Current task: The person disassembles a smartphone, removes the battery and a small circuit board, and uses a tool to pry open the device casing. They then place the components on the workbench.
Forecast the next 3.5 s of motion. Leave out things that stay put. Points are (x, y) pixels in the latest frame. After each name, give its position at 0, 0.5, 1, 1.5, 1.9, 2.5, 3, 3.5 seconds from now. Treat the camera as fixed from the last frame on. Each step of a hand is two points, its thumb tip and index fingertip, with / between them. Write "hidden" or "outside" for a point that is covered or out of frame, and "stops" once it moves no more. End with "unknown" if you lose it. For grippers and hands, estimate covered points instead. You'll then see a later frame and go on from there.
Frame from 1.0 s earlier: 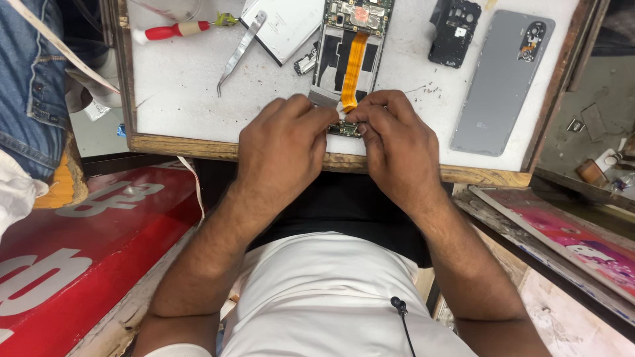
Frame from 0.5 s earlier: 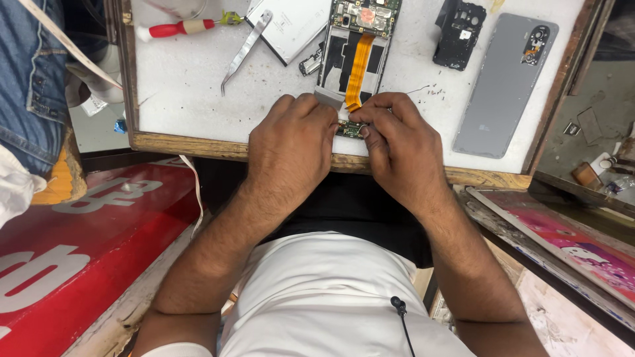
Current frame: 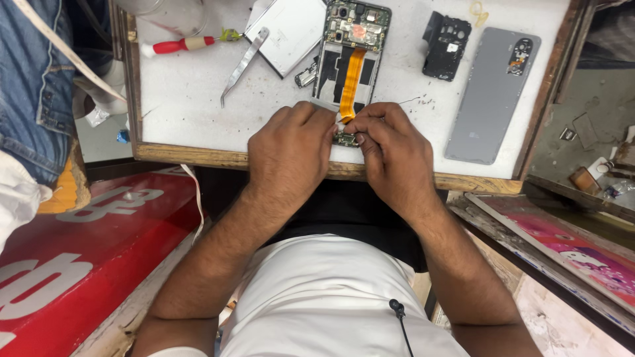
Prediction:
opened smartphone with orange flex cable: (349, 73) (349, 71) (349, 72) (351, 72) (350, 68) (365, 64) (381, 82) (378, 99)
left hand: (336, 130)/(330, 116) (323, 146)/(323, 131) (324, 142)/(325, 132) (322, 145)/(328, 125) (341, 135)/(341, 110) (359, 103)/(357, 95) (358, 119)/(372, 112) (378, 107)/(392, 99)
right hand: (360, 135)/(351, 127) (360, 135)/(351, 128) (364, 140)/(351, 129) (365, 140)/(353, 126) (385, 144)/(371, 134) (363, 167)/(399, 116) (378, 170)/(438, 103) (456, 128)/(499, 75)

